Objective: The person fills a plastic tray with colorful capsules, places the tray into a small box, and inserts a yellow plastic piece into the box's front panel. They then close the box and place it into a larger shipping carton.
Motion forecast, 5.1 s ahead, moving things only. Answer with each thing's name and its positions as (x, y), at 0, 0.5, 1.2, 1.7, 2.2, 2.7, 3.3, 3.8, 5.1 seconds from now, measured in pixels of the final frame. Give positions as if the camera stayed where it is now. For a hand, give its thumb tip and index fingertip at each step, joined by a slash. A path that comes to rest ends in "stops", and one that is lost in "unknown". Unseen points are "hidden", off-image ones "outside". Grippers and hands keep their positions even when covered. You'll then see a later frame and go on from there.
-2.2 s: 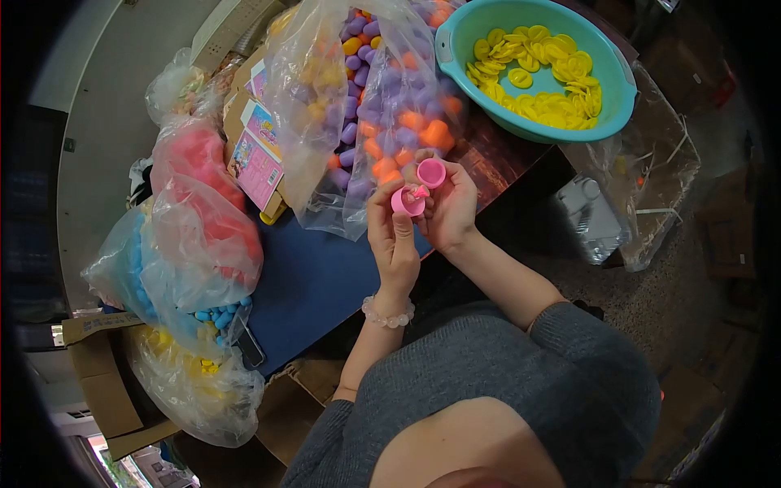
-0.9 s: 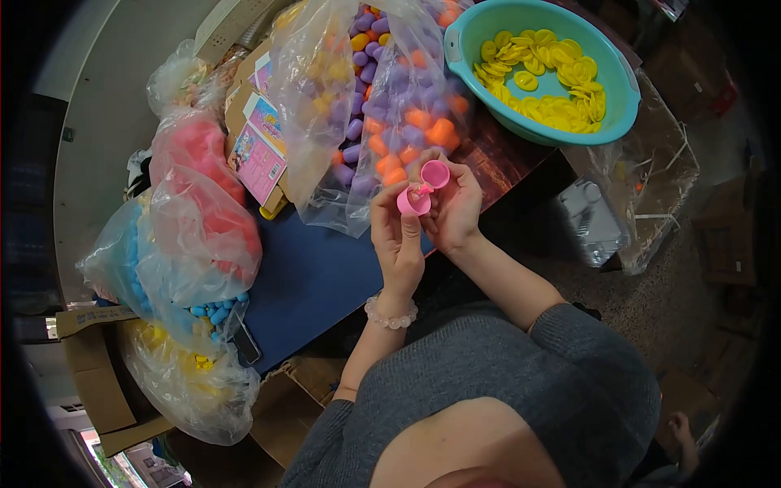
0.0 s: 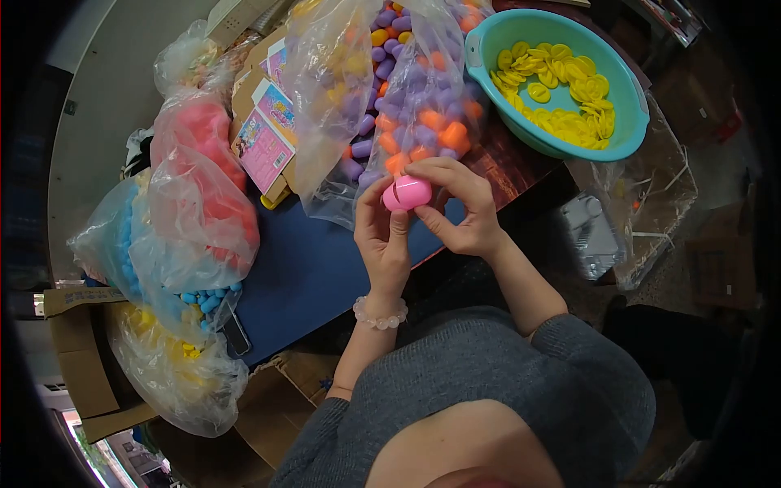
pink plastic capsule: (408, 193) (405, 197) (405, 217) (363, 222) (319, 255) (243, 279) (242, 271) (241, 261) (738, 116)
left hand: (399, 209)/(386, 177) (407, 216)/(384, 180) (406, 230)/(388, 200) (369, 237)/(353, 215) (321, 266)/(316, 254) (243, 281)/(240, 274) (175, 199)/(171, 197) (216, 261)/(242, 249) (281, 245)/(283, 233)
right hand: (421, 208)/(411, 169) (416, 218)/(410, 180) (412, 242)/(411, 199) (368, 229)/(363, 190) (327, 272)/(301, 237) (294, 297)/(270, 264) (349, 263)/(340, 241) (299, 287)/(278, 244) unknown

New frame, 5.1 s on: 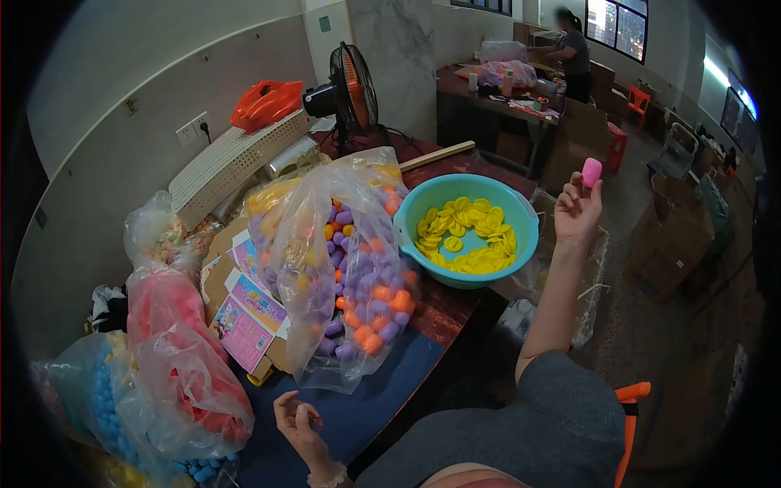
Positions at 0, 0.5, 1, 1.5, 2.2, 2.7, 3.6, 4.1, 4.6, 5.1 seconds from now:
pink plastic capsule: (591, 172) (598, 174) (585, 174) (494, 220) (339, 398) (345, 396) stops
left hand: (299, 403)/(297, 394) (306, 403)/(301, 395) (310, 404)/(303, 397) (315, 399)/(311, 389) (326, 398)/(333, 394) (317, 408)/(329, 400) (329, 397)/(334, 395) stops
right hand: (602, 181)/(584, 171) (609, 182)/(591, 173) (596, 182)/(576, 173) (503, 216)/(492, 209) (343, 410)/(331, 389) (347, 409)/(335, 387) (349, 411)/(338, 391) stops

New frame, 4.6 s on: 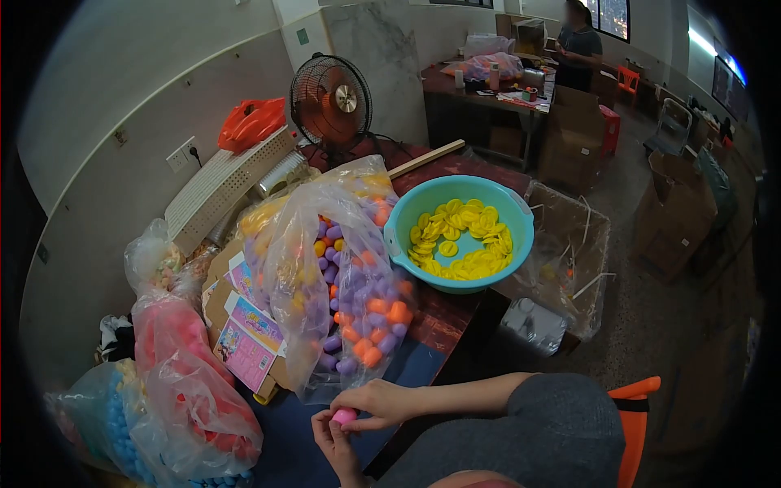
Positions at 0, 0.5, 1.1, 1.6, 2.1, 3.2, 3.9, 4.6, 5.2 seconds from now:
pink plastic capsule: (345, 417) (345, 418) (343, 419) (340, 420) (337, 419) (327, 421) (281, 459) hidden hidden
left hand: (328, 417)/(333, 414) (327, 417)/(333, 415) (328, 418)/(333, 416) (324, 419)/(336, 414) (320, 420)/(336, 407) (308, 426)/(325, 412) (274, 464)/(278, 457) (290, 421)/(268, 415) (366, 404)/(366, 394)
right hand: (347, 430)/(336, 410) (345, 430)/(336, 411) (346, 431)/(335, 412) (343, 431)/(329, 411) (337, 426)/(328, 408) (325, 432)/(317, 411) (343, 420)/(328, 403) (402, 352)/(397, 342) (525, 327)/(531, 325)

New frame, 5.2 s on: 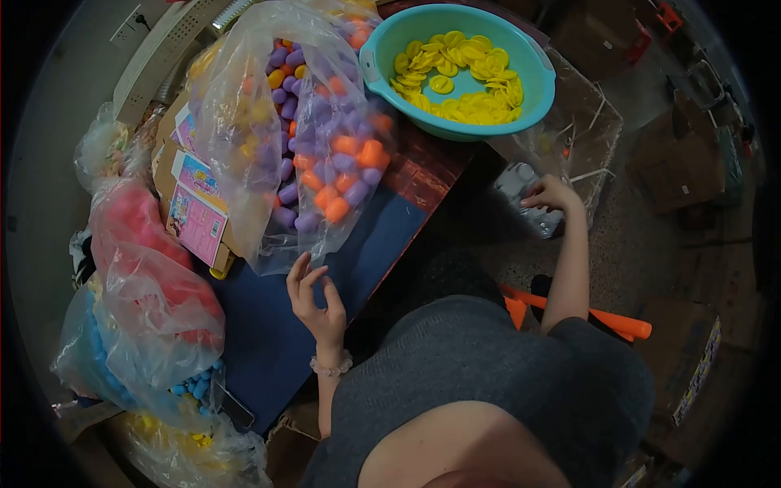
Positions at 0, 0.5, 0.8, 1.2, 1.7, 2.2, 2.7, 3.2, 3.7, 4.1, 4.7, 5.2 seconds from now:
clear plastic tray: (527, 200) (527, 195) (526, 196) (528, 196) (539, 186) (573, 178) (402, 163) (282, 360) (279, 369) (278, 350) stops
left hand: (326, 279)/(326, 267) (344, 288)/(345, 280) (344, 294)/(342, 284) (354, 298)/(352, 286) (355, 300)/(353, 289) (424, 274)/(435, 265) (298, 350)/(283, 314) (240, 383)/(225, 380) (184, 378)/(173, 374) (179, 406)/(168, 410) (160, 368)/(147, 368) (178, 384)/(170, 383)
right hand: (523, 201)/(529, 200) (514, 204)/(517, 205) (514, 208)/(514, 206) (515, 209)/(516, 208) (548, 199)/(541, 206) (598, 203)/(588, 203) (465, 222)/(458, 217) (331, 358)/(335, 360) (236, 396)/(236, 394) (188, 381)/(178, 383) (168, 356)/(165, 350) (138, 297)/(128, 296)

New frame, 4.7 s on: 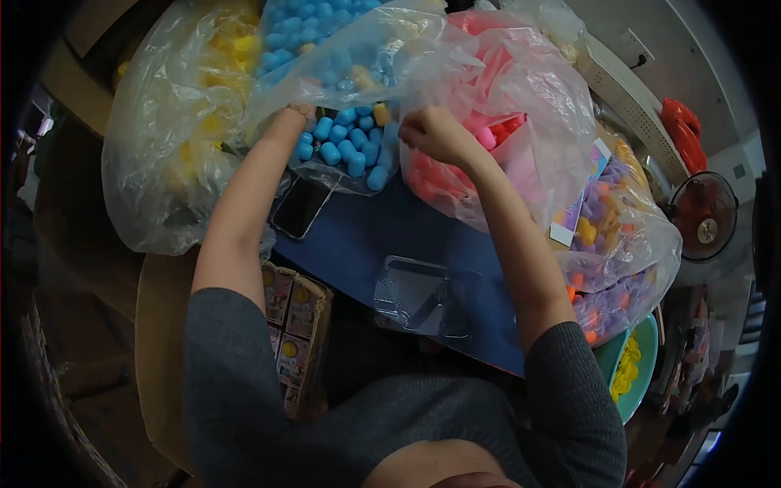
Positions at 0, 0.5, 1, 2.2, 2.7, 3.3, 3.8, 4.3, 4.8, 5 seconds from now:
blue plastic capsule: hidden hidden (387, 275) (420, 291) stops
pale yellow plastic capsule: hidden hidden (401, 270) (413, 258) (411, 264) (412, 256) stops
pink plastic capsule: hidden hidden (487, 143) (423, 254) (425, 261) stops
red plastic capsule: hidden hidden hidden (432, 260) (435, 262) (443, 267) stops
purple plastic capsule: hidden hidden hidden hidden hidden hidden hidden (586, 204) (497, 267) (376, 249)
orange plastic capsule: hidden hidden hidden hidden hidden hidden (573, 279) (590, 275) (576, 241) (592, 287)
golden yellow plastic capsule: hidden hidden hidden hidden hidden hidden hidden hidden (570, 221) (582, 275)
left hand: (339, 84)/(333, 60) (356, 131)/(353, 116) (390, 285)/(403, 269) (431, 300)/(432, 277) (409, 274)/(418, 238) (414, 258)/(421, 233) (560, 293)/(571, 290) (592, 221)/(594, 201) (512, 288)/(524, 264) (398, 265)/(399, 239)
right hand: (405, 125)/(408, 119) (493, 102)/(487, 82) (479, 130)/(473, 112) (425, 267)/(444, 237) (432, 266)/(445, 243) (455, 276)/(470, 258) (570, 298)/(575, 288) (598, 282)/(607, 270) (583, 228)/(585, 217) (580, 287)/(589, 266)

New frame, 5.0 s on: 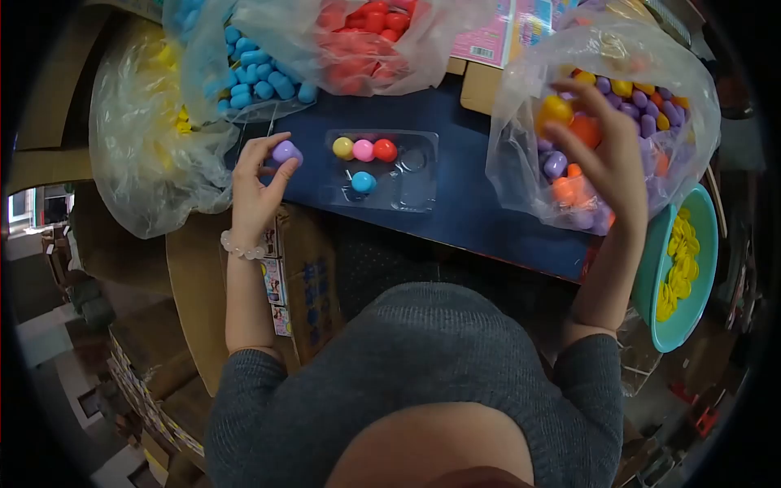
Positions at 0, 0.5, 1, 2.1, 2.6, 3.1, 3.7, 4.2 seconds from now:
purple plastic capsule: (287, 154) (332, 166) stops
orange plastic capsule: (585, 131) (372, 155) (378, 165) stops
golden yellow plastic capsule: (555, 112) (353, 168) stops
yellow plastic toy piece: hidden hidden hidden hidden (311, 181) (422, 171) (416, 152) (417, 153)
small pink printed box: (498, 34) (498, 34) (498, 34) (498, 34) (498, 34) (498, 34) (488, 33) outside
left hand: (300, 160)/(293, 135) (332, 176)/(327, 152) (184, 125)/(181, 116) (188, 112)/(179, 104) (280, 169)/(302, 169) (405, 118)/(408, 113) (499, 28)/outside outside
right hand: (542, 125)/(551, 93) (352, 181)/(342, 153) (427, 201)/(427, 192) (426, 215)/(425, 209) (319, 225)/(302, 184) (405, 193)/(417, 156) (394, 171)/(425, 132) (580, 110)/(593, 99)

